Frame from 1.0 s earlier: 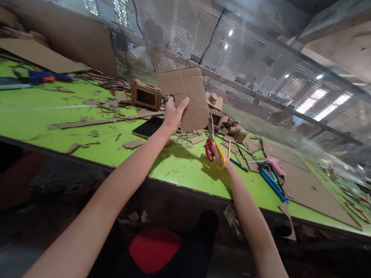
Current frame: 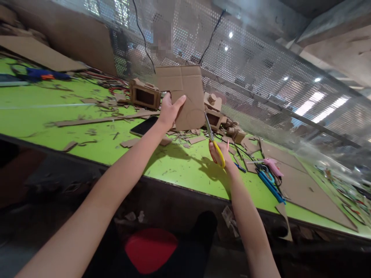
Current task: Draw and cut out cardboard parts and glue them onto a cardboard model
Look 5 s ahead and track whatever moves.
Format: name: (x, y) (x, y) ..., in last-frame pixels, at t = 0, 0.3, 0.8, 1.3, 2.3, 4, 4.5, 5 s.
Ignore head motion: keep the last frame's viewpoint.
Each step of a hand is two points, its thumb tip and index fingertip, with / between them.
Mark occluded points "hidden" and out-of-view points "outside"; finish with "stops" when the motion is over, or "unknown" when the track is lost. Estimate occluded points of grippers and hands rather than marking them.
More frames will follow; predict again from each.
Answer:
marked brown cardboard piece: (185, 93) (186, 94) (188, 95) (188, 95) (209, 87) (212, 89) (211, 90) (211, 96)
left hand: (187, 96)/(181, 93) (188, 96)/(181, 94) (189, 97)/(182, 93) (190, 99)/(183, 94) (204, 113)/(202, 110) (200, 110)/(198, 106) (198, 108)/(197, 103) (201, 110)/(197, 105)
right hand: (207, 143)/(211, 151) (208, 143)/(204, 150) (209, 144)/(203, 150) unknown

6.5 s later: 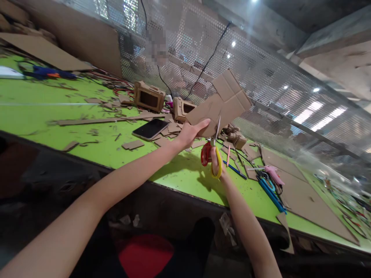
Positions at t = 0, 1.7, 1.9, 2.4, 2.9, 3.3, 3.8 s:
marked brown cardboard piece: (220, 107) (208, 112) (208, 114) (178, 84) (202, 117) (199, 120) (202, 123)
red and yellow handled scissors: (214, 144) (213, 147) (214, 147) (213, 151) (211, 152) (208, 153) (208, 154)
left hand: (209, 120)/(205, 113) (208, 122)/(205, 120) (209, 123)/(205, 121) (184, 93)/(182, 94) (197, 120)/(190, 125) (194, 118)/(181, 124) (196, 118)/(190, 126)
right hand: (211, 145)/(203, 156) (211, 149)/(206, 163) (212, 149)/(209, 163) (213, 150)/(210, 162) (208, 155)/(208, 162) (203, 157)/(212, 164) (202, 159)/(206, 163)

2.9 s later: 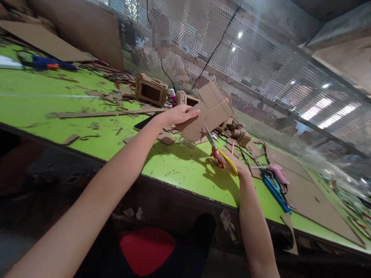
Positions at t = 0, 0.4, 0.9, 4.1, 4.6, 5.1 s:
marked brown cardboard piece: (206, 113) (204, 115) (207, 119) (220, 121) (226, 109) (207, 92)
red and yellow handled scissors: (216, 150) (212, 151) (212, 151) (241, 140) (229, 140) (221, 144)
left hand: (202, 115)/(194, 120) (199, 113)/(185, 119) (201, 113)/(194, 121) (213, 118)/(215, 129) (212, 112)/(213, 124) (197, 92)/(197, 109)
right hand: (212, 153)/(212, 160) (207, 155)/(216, 161) (206, 157)/(210, 161) (220, 138)/(217, 141) (218, 139)/(223, 143) (217, 146)/(211, 149)

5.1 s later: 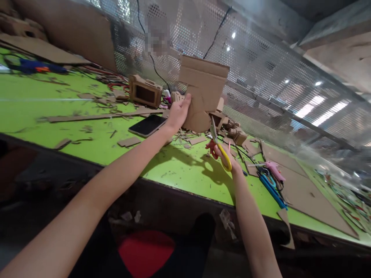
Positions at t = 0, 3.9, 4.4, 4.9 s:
marked brown cardboard piece: (200, 91) (206, 105) (217, 105) (218, 100)
left hand: (191, 92)/(191, 109) (198, 102)/(196, 117) (210, 124)/(210, 123) (205, 121)/(208, 121)
right hand: (212, 145)/(207, 149) (206, 147)/(211, 156) (210, 141)/(209, 151) (208, 140)/(210, 148)

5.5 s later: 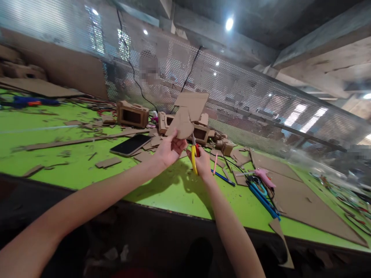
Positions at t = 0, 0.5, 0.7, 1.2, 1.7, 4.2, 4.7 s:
marked brown cardboard piece: (183, 101) (176, 89) (169, 107) (164, 107) (173, 118) (176, 121) (178, 122)
red and yellow handled scissors: (194, 147) (198, 150) (196, 152) (188, 155) stops
right hand: (186, 149)/(194, 155) (192, 154)/(192, 158) (188, 158)/(189, 159) (183, 161)/(181, 163) (182, 161)/(182, 162) (183, 159)/(183, 167) (182, 159)/(186, 167)

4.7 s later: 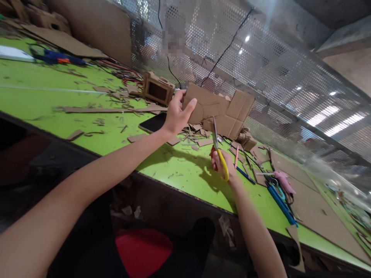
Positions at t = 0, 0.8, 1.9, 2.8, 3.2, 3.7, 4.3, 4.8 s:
marked brown cardboard piece: (217, 110) (216, 109) (215, 108) (224, 125) (223, 127) (197, 89) (234, 122) (213, 130)
red and yellow handled scissors: (217, 148) (215, 147) (215, 148) (249, 147) (249, 145) (243, 145) (237, 145) (214, 155)
left hand: (196, 101)/(193, 95) (193, 99)/(191, 95) (188, 87)/(183, 89) (214, 131)/(206, 119) (212, 131)/(205, 120) (185, 99)/(179, 96) (216, 134)/(213, 129) (205, 138)/(199, 136)
right hand: (212, 151)/(212, 159) (212, 150)/(208, 158) (206, 152)/(213, 164) (227, 143)/(236, 148) (228, 142)/(237, 147) unknown

